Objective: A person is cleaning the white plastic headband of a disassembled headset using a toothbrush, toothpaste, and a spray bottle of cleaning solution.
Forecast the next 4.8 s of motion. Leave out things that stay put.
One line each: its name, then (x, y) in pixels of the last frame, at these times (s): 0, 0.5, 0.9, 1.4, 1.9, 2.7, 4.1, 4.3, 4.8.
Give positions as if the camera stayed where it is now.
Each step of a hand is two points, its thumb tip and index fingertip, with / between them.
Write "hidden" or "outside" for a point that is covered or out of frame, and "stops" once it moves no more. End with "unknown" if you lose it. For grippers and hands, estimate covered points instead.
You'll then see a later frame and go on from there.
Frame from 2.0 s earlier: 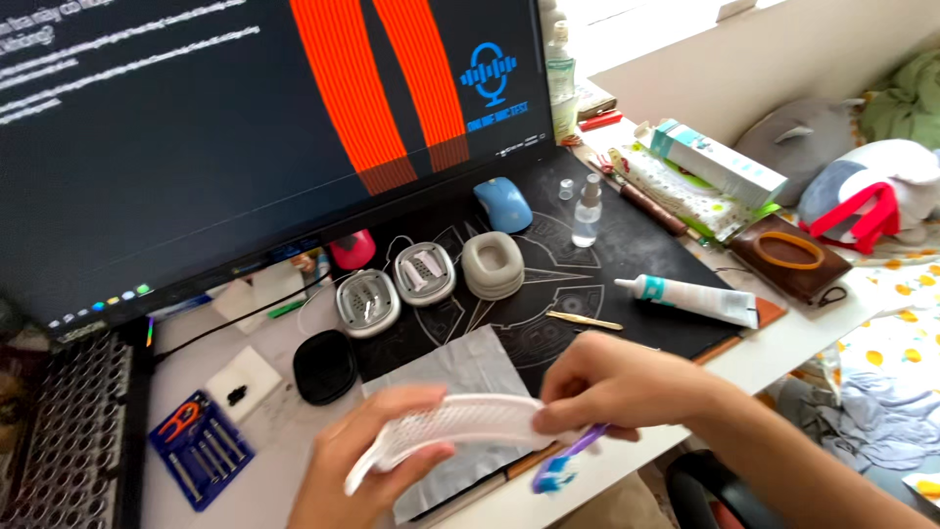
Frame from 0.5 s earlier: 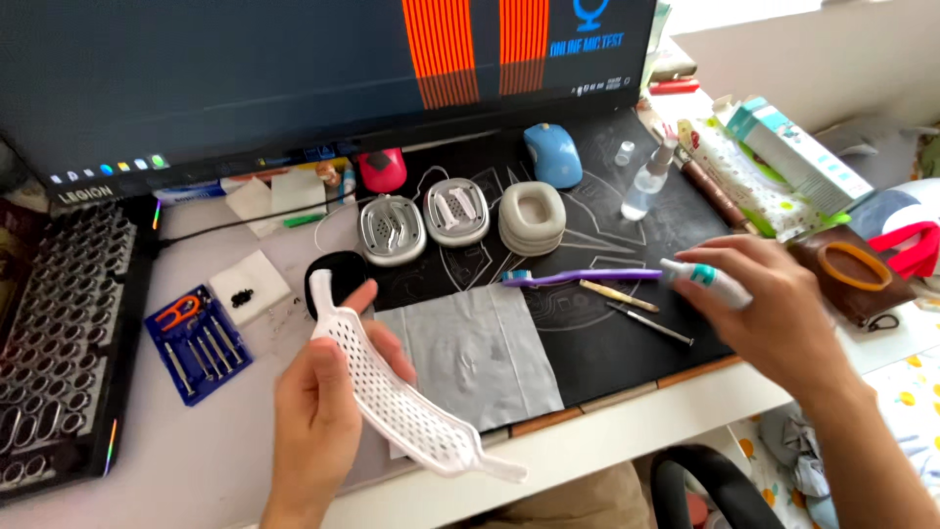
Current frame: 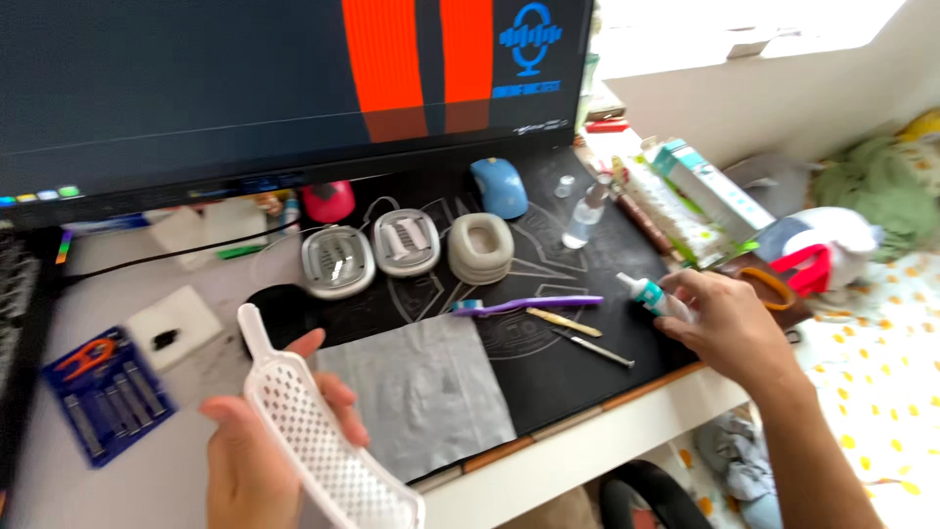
white perforated headband: (323, 448) (342, 436) (329, 429) (404, 411) (353, 491) outside outside outside outside
white and teal toothpaste tube: (661, 301) (709, 192) (672, 169) (611, 253) stops
small clear spray bottle: (586, 216) (586, 216) (586, 216) (586, 216) (514, 451) (471, 468) outside outside (555, 528)
left hand: (200, 400)/(323, 339) (287, 384)/(366, 374) (267, 376)/(357, 377) (321, 406)/(313, 324) (298, 462)/(245, 456) (320, 443)/(401, 415) (247, 483)/(326, 517) (248, 470)/(329, 488) (256, 436)/(294, 457)
right hand: (659, 325)/(660, 299) (686, 212)/(703, 187) (659, 192)/(678, 177) (571, 219)/(604, 167) (459, 488)/(466, 398) (428, 512)/(409, 448) outside outside outside/(514, 495)

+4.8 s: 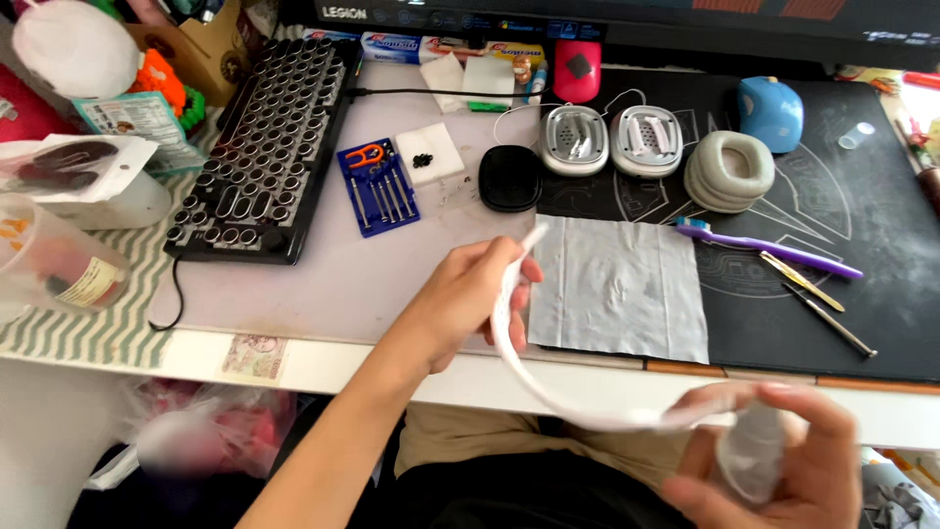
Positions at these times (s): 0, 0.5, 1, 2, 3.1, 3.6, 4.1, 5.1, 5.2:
white perforated headband: (536, 385) (596, 366) (573, 344) (536, 280) (495, 305) (495, 330) (533, 322) (637, 238) (636, 239)
purple toothbrush: (770, 247) (770, 247) (770, 247) (770, 247) (770, 247) (770, 247) (770, 247) (785, 257) (771, 279)
small clear spray bottle: (752, 453) (718, 426) (720, 457) (694, 408) (791, 330) outside (939, 181) stops
left hand: (515, 251)/(534, 282) (574, 260)/(574, 300) (546, 246)/(577, 273) (499, 220)/(565, 187) (417, 231)/(421, 224) (439, 223)/(441, 227) (448, 201)/(488, 223) (662, 320)/(676, 319) (656, 319)/(674, 304)
right hand: (663, 485)/(764, 392) (668, 420)/(723, 360) (680, 464)/(707, 380) (645, 393)/(693, 340) (769, 322)/(791, 271) outside outside (806, 252)/(788, 254) (801, 273)/(778, 268)

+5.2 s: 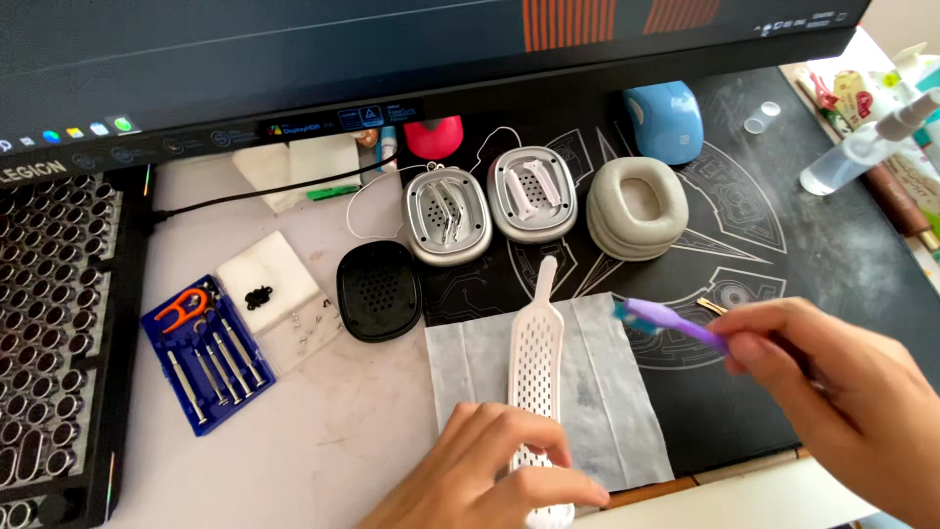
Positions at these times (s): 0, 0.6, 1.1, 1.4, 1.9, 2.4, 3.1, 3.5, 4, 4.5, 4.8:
white perforated headband: (535, 389) (527, 417) (515, 407) (515, 383) (517, 385) (524, 385) (530, 470) (520, 496) (520, 490) (527, 483) (528, 474)
purple toothbrush: (712, 339) (660, 356) (621, 328) (615, 340) (607, 357) (620, 322) (640, 339) (639, 323) (598, 344) (639, 308) (644, 302)
left hand: outside/(605, 486) outside/(510, 291) (517, 521)/(518, 257) (515, 508)/(536, 243) (508, 483)/(553, 231) (526, 493)/(564, 249) (545, 296)/(575, 282) (534, 294)/(574, 314) (528, 310)/(559, 288) (521, 330)/(548, 294) (513, 356)/(528, 290)
right hand: (746, 345)/(717, 333) (672, 373)/(662, 353) (630, 343)/(615, 328) (623, 354)/(605, 338) (624, 370)/(598, 353) (635, 332)/(618, 323) (673, 330)/(632, 329) (667, 322)/(628, 325) (627, 333)/(575, 350) (704, 306)/(637, 326) (673, 299)/(635, 320)

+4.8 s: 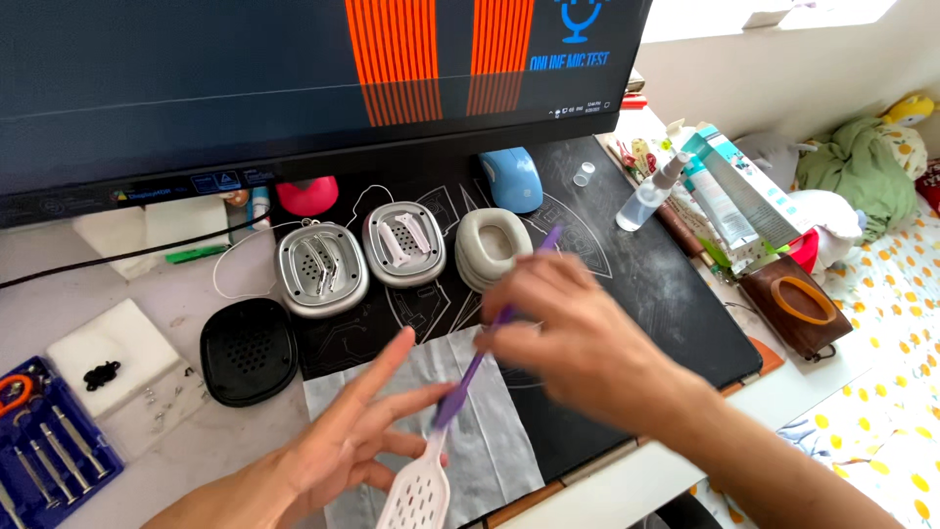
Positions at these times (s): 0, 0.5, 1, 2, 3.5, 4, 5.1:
white perforated headband: (414, 507) outside (406, 518) (403, 486) (351, 490) (354, 472) (366, 468)
purple toothbrush: (496, 326) (488, 345) (497, 330) (511, 319) (467, 406) (490, 394) (475, 368)
left hand: (391, 392)/(406, 330) (353, 415)/(405, 327) (396, 404)/(423, 344) (384, 353)/(407, 300) outside/(333, 297) outside/(373, 410) outside/(407, 474)
right hand: (514, 320)/(484, 341) (499, 351)/(482, 367) (521, 324)/(486, 350) (532, 312)/(502, 331) (462, 428)/(450, 420) (470, 419)/(447, 410) (473, 366)/(453, 368)

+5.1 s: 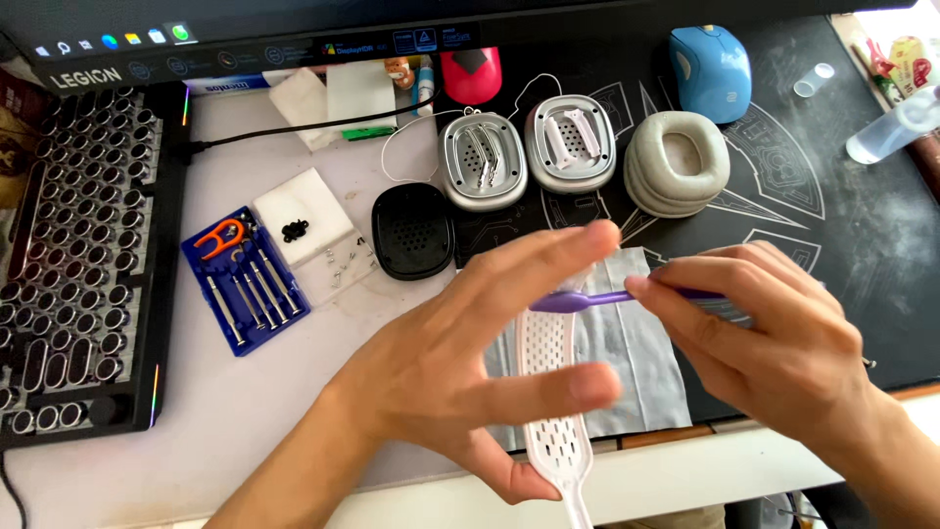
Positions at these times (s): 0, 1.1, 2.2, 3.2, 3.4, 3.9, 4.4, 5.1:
white perforated headband: (549, 367) (543, 338) (542, 353) (537, 338) (539, 342) (534, 349) (536, 351) (557, 387)
purple toothbrush: (661, 292) (606, 314) (618, 316) (626, 311) (629, 323) (631, 296) (655, 271) (713, 233)
left hand: (566, 504)/(612, 383) (563, 452)/(571, 255) (558, 461)/(569, 296) (545, 467)/(535, 255) (537, 482)/(527, 246) (527, 482)/(519, 225) (529, 485)/(502, 172) (490, 475)/(495, 151)
right hand: (657, 290)/(635, 288) (614, 319)/(578, 338) (626, 335)/(580, 338) (672, 323)/(589, 320) (651, 328)/(591, 337) (607, 317)/(581, 308) (628, 286)/(606, 282) (681, 230)/(654, 220)

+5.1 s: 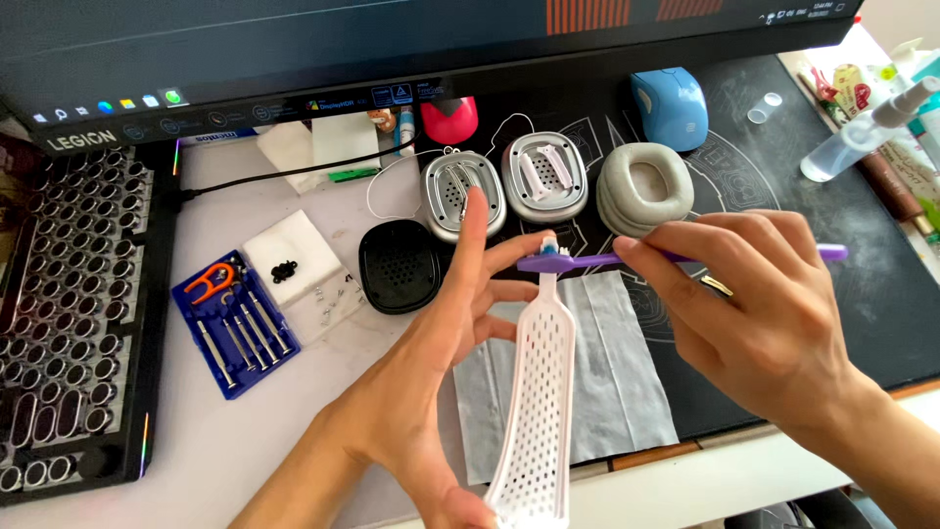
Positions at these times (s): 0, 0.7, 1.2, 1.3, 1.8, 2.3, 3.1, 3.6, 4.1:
white perforated headband: (538, 411) (532, 429) (518, 443) (512, 444) (481, 414) (406, 304) (501, 386) (546, 370) (553, 360)
purple toothbrush: (679, 257) (682, 253) (655, 280) (637, 307) (636, 298) (628, 288) (646, 318) (648, 362) (647, 362)
left hand: (477, 498)/(472, 194) (496, 523)/(505, 217) (444, 515)/(535, 246) (443, 510)/(543, 256) (419, 490)/(524, 246) (306, 390)/(467, 181) (524, 519)/(518, 218) (564, 510)/(550, 251) (565, 489)/(538, 463)
right hand: (650, 255)/(625, 247) (671, 256)/(639, 268) (662, 284)/(624, 305) (649, 308)/(618, 330) (658, 295)/(609, 326) (629, 287)/(580, 275) (631, 327)/(619, 316) (625, 372)/(608, 351) (632, 375)/(610, 354)

